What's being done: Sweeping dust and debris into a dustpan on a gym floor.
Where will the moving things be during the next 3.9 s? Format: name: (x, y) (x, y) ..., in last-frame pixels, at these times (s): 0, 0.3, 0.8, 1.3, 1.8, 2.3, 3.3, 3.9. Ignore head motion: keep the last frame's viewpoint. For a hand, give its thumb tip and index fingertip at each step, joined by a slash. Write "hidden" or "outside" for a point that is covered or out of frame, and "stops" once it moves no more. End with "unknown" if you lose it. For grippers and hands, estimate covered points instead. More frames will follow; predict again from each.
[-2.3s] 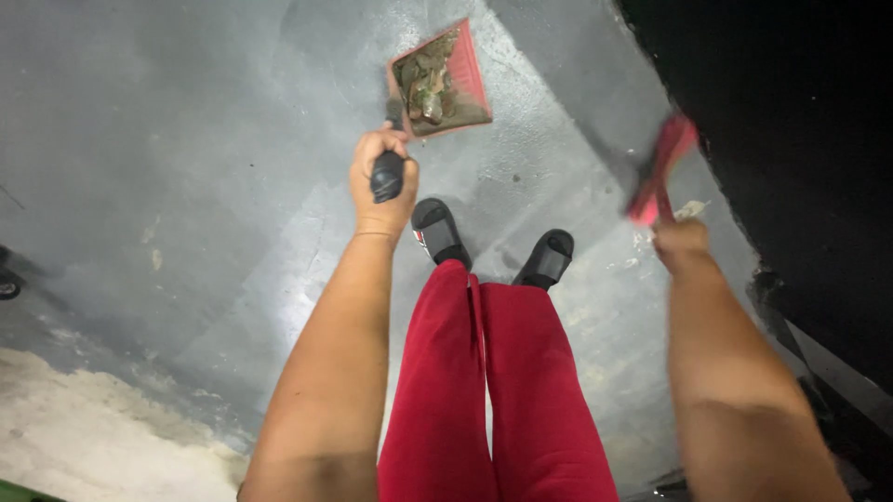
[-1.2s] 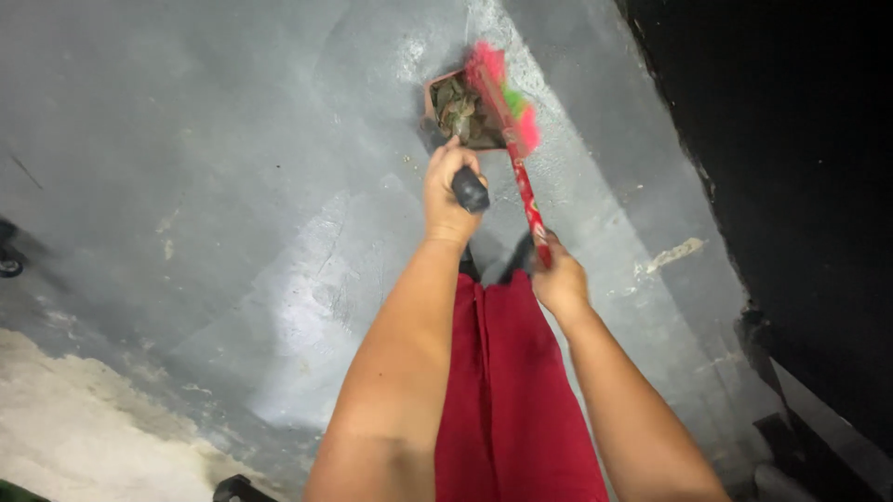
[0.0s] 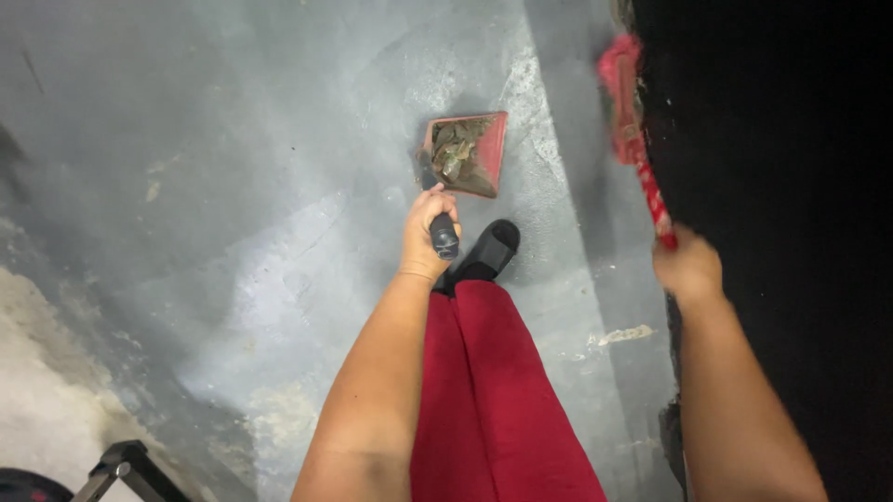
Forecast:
red dustpan with long black handle: (465, 153) (467, 151) (463, 151) (421, 117) (305, 45) (279, 28) outside outside
red broom with pink and green bristles: (624, 100) (539, 121) (549, 108) (607, 175) (515, 121) (528, 35) (578, 191) outside
left hand: (458, 223)/(450, 217) (459, 216)/(450, 213) (455, 206)/(450, 201) (354, 177)/(346, 170) (324, 109)/(308, 99) (312, 92)/(297, 80) outside outside
right hand: (655, 243)/(662, 234) (612, 243)/(615, 228) (587, 237)/(589, 220) (689, 324)/(704, 315) (504, 225)/(508, 234) (550, 186)/(567, 174) (595, 224)/(593, 235) (455, 78)/(470, 48)

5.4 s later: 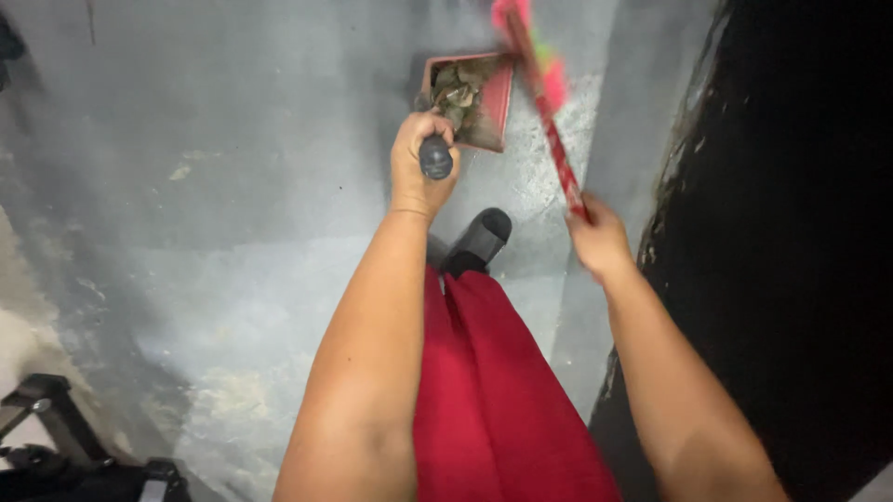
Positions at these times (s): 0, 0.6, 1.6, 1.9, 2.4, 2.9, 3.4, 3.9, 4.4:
red dustpan with long black handle: (467, 99) (366, 88) (295, 75) (280, 77) (217, 99) (199, 100) (167, 101) (171, 139) (194, 194)
red broom with pink and green bristles: (529, 53) (650, 92) (574, 51) (376, 60) (544, 58) (303, 50) (387, 45) (248, 10) outside
left hand: (448, 146)/(442, 139) (315, 149)/(306, 142) (336, 153)/(321, 150) (313, 146)/(296, 141) (210, 186)/(198, 182) (226, 172)/(212, 166) (225, 165)/(212, 163) (197, 234)/(180, 230) (245, 274)/(229, 279)
right hand: (577, 214)/(578, 199) (727, 190)/(752, 177) (621, 166)/(634, 158) (502, 193)/(516, 168) (584, 156)/(603, 159) (457, 193)/(466, 165) (446, 170)/(457, 163) (427, 110)/(441, 72) outside

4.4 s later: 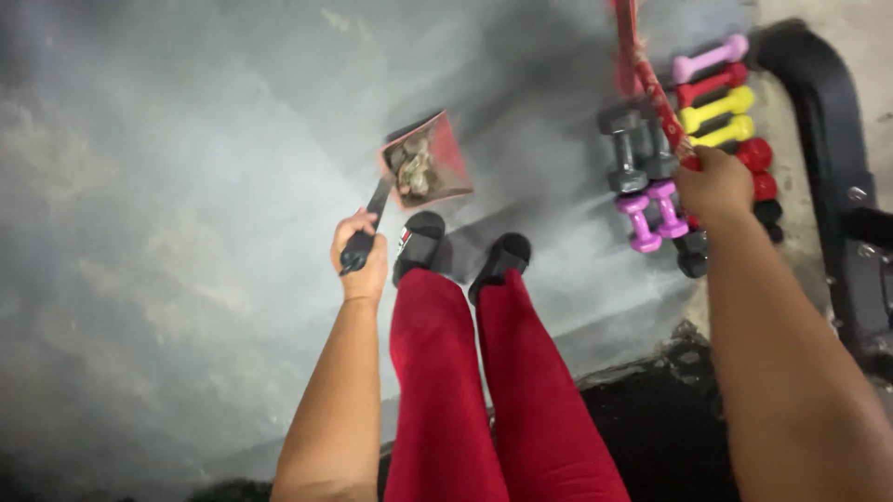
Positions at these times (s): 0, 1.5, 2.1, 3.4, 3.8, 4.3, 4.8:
red dustpan with long black handle: (426, 163) (332, 261) (292, 325) (275, 342) (273, 349) (248, 350) (231, 359)
red broom with pink and green bristles: (629, 42) (547, 116) (355, 221) (463, 204) (295, 286) (296, 142) (251, 302)
left hand: (376, 236)/(370, 232) (309, 361)/(294, 361) (303, 387)/(292, 390) (302, 385)/(291, 389) (302, 394)/(291, 399) (286, 424)/(272, 433) (265, 402)/(254, 408)
right hand: (672, 176)/(688, 158) (631, 216)/(648, 217) (435, 318)/(442, 295) (508, 301)/(520, 294) (409, 366)/(409, 343) (387, 193)/(402, 195) (347, 310)/(350, 296)

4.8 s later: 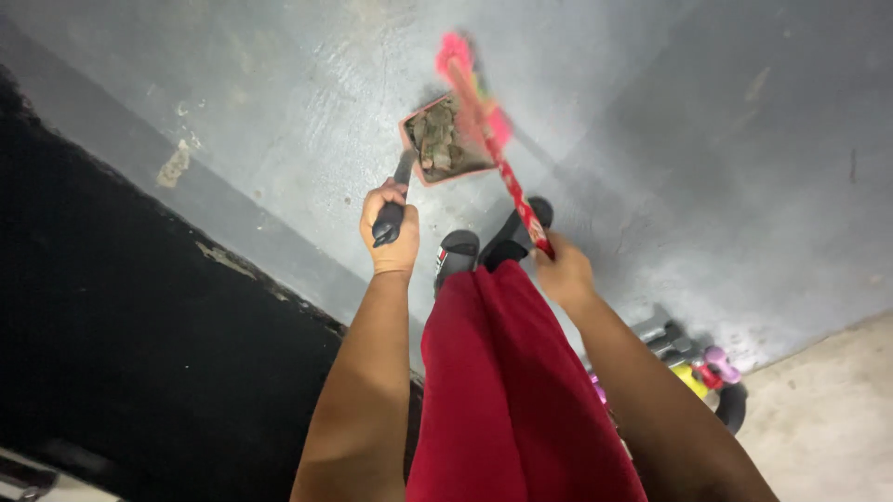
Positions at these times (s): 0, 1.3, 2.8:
red dustpan with long black handle: (446, 139) (396, 175) (310, 214)
red broom with pink and green bristles: (473, 95) (601, 59) (437, 142)
left hand: (406, 207)/(400, 202) (366, 261)/(356, 258) (316, 282)/(305, 283)
right hand: (545, 247)/(550, 236) (694, 231)/(706, 214) (467, 269)/(475, 258)

